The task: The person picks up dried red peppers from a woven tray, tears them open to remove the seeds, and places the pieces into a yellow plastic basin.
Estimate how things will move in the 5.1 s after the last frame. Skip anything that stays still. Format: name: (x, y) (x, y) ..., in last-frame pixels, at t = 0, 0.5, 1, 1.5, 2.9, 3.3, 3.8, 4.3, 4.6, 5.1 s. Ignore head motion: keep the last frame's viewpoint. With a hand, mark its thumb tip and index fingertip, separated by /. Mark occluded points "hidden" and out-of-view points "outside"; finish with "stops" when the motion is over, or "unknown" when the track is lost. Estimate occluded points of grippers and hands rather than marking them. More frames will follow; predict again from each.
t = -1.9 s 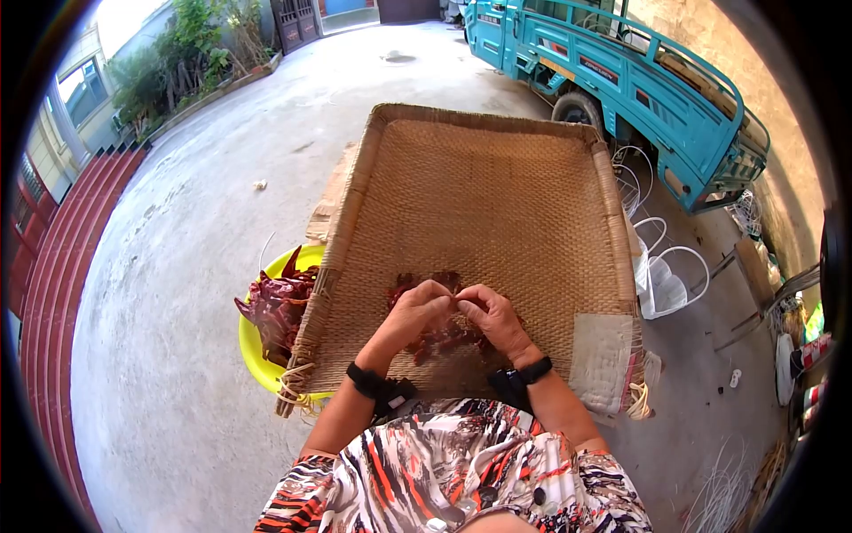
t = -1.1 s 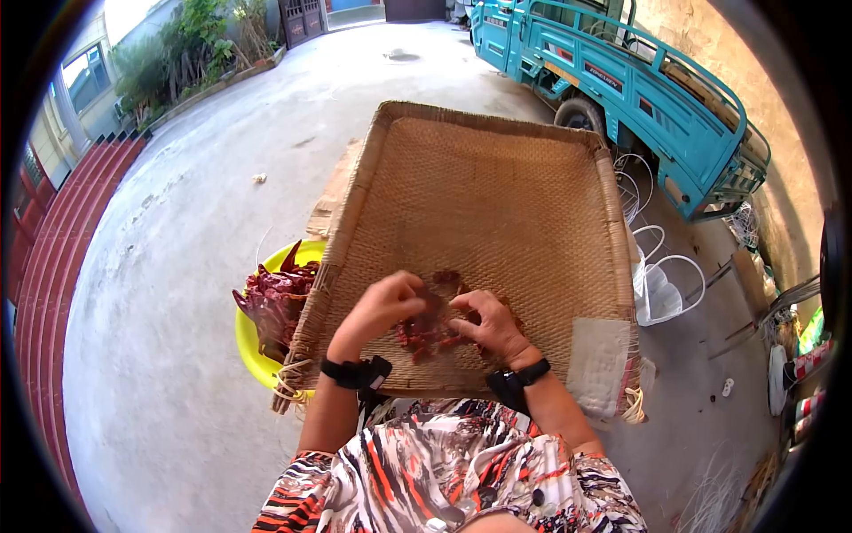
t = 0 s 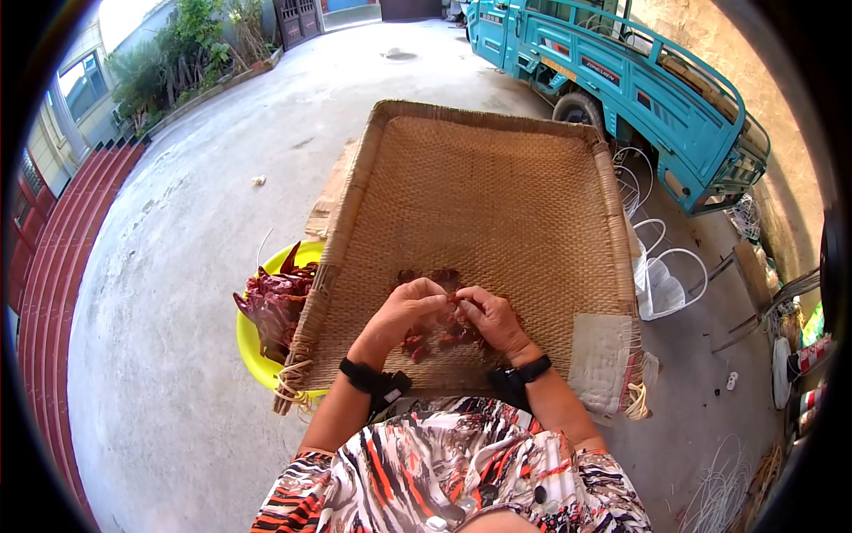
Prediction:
dried red pepper: (450, 301) (281, 270) hidden hidden hidden hidden hidden hidden hidden hidden
dried red pepper: hidden hidden (484, 303) (462, 301) hidden hidden hidden hidden hidden hidden
large dried red pepper: hidden hidden hidden hidden (414, 302) (438, 300) (458, 302) stops
left hand: (442, 296)/(442, 298) (269, 264)/(263, 264) (448, 318)/(450, 309) (468, 323)/(467, 307) (399, 318)/(386, 289) (430, 322)/(426, 301) (450, 305)/(449, 300) (450, 301)/(451, 305) (444, 294)/(446, 296) (443, 293)/(443, 296)
right hand: (462, 303)/(457, 296) (476, 301)/(477, 286) (481, 303)/(488, 292) (465, 299)/(468, 294) (470, 303)/(470, 297) (468, 304)/(468, 298) (460, 308)/(457, 291) (464, 302)/(460, 292) (460, 309)/(459, 287) (469, 300)/(465, 287)

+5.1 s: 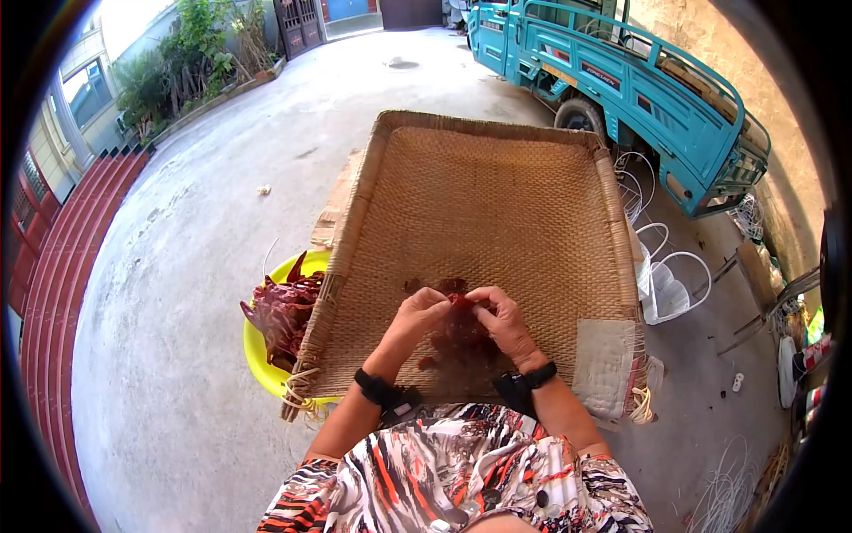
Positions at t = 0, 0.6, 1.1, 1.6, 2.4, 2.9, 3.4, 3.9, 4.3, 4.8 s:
large dried red pepper: (459, 305) (307, 248) hidden hidden hidden hidden hidden hidden hidden hidden
slender dried red pepper: hidden hidden hidden hidden hidden (448, 329) (456, 318) (375, 269) hidden hidden
left hand: (448, 302)/(448, 305) (295, 258)/(296, 261) (448, 296)/(444, 296) (457, 306)/(455, 311) (390, 273)/(388, 262) (435, 344)/(434, 333) (456, 308)/(448, 305) (349, 261)/(344, 259) (368, 272)/(368, 263) (446, 321)/(442, 305)
right hand: (473, 308)/(469, 295) (494, 290)/(491, 283) (471, 312)/(470, 304) (467, 317)/(463, 315) (459, 335)/(460, 311) (466, 330)/(460, 314) (456, 332)/(456, 320) (477, 303)/(479, 290) (488, 293)/(488, 285) (485, 297)/(484, 288)

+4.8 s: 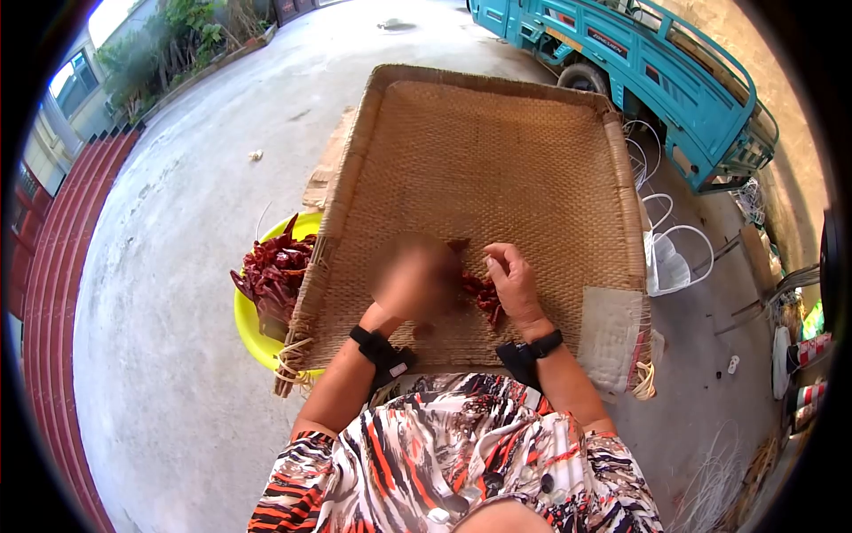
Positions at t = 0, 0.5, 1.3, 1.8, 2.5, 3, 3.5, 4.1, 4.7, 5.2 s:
short dried red pepper: (414, 268) (414, 268) (414, 268) (425, 269) (466, 282) (307, 228) hidden hidden hidden hidden
dark red pepper piece: (458, 245) (458, 245) (458, 245) (458, 245) (458, 245) (458, 245) (457, 243) (426, 231) hidden hidden
left hand: (446, 286)/(442, 268) (457, 283)/(452, 281) (391, 240)/(389, 227) (419, 280)/(420, 267) (462, 293)/(462, 284) (289, 228)/(299, 222) (449, 258)/(458, 233) (425, 240)/(426, 227) (383, 260)/(382, 259) (435, 328)/(429, 316)
right hand: (489, 259)/(488, 250) (468, 277)/(468, 260) (491, 253)/(491, 243) (483, 263)/(482, 251) (468, 280)/(466, 278) (485, 260)/(484, 252) (511, 245)/(508, 238) (509, 248)/(506, 241) (533, 240)/(525, 243) (511, 255)/(505, 266)

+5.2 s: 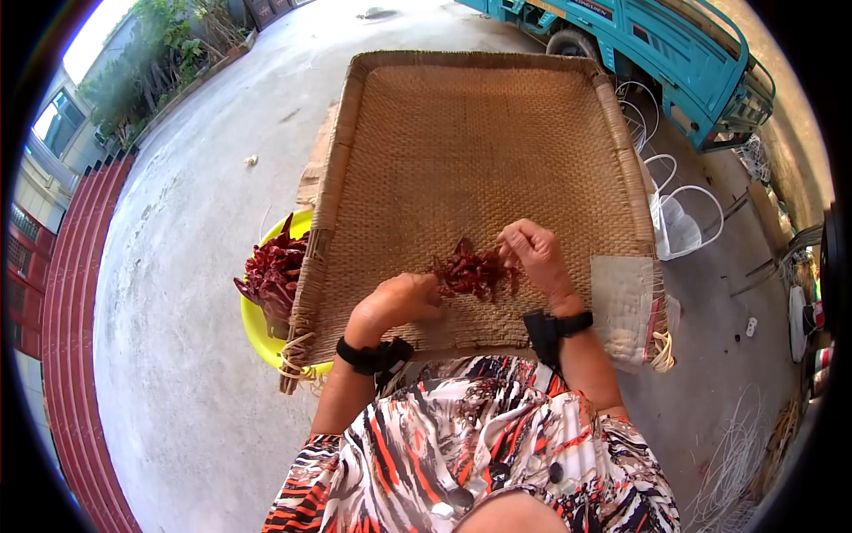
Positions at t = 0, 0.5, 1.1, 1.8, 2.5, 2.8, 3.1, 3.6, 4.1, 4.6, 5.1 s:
small flat red pepper piece: (434, 309) (451, 276) hidden hidden hidden hidden hidden hidden hidden hidden hidden
thin dried red pepper: hidden hidden hidden (472, 268) (378, 206) (273, 232) hidden hidden hidden hidden hidden
small dried red pepper: hidden hidden hidden hidden hidden hidden (476, 275) (470, 265) (470, 267) (373, 210) hidden
left hand: (437, 313)/(430, 301) (447, 289)/(445, 279) (310, 221)/(314, 215) (470, 270)/(464, 269) (364, 216)/(370, 218) (272, 240)/(280, 231) (296, 233)/(301, 226) (466, 276)/(467, 267) (472, 269)/(468, 270) (368, 216)/(374, 216) (341, 224)/(346, 217)
right hand: (508, 230)/(503, 242) (492, 280)/(498, 266) (491, 254)/(489, 242) (476, 273)/(475, 267) (493, 249)/(493, 242) (486, 271)/(491, 257) (478, 283)/(481, 267) (480, 263)/(477, 262) (480, 262)/(475, 262) (483, 255)/(482, 246) (479, 288)/(471, 271)

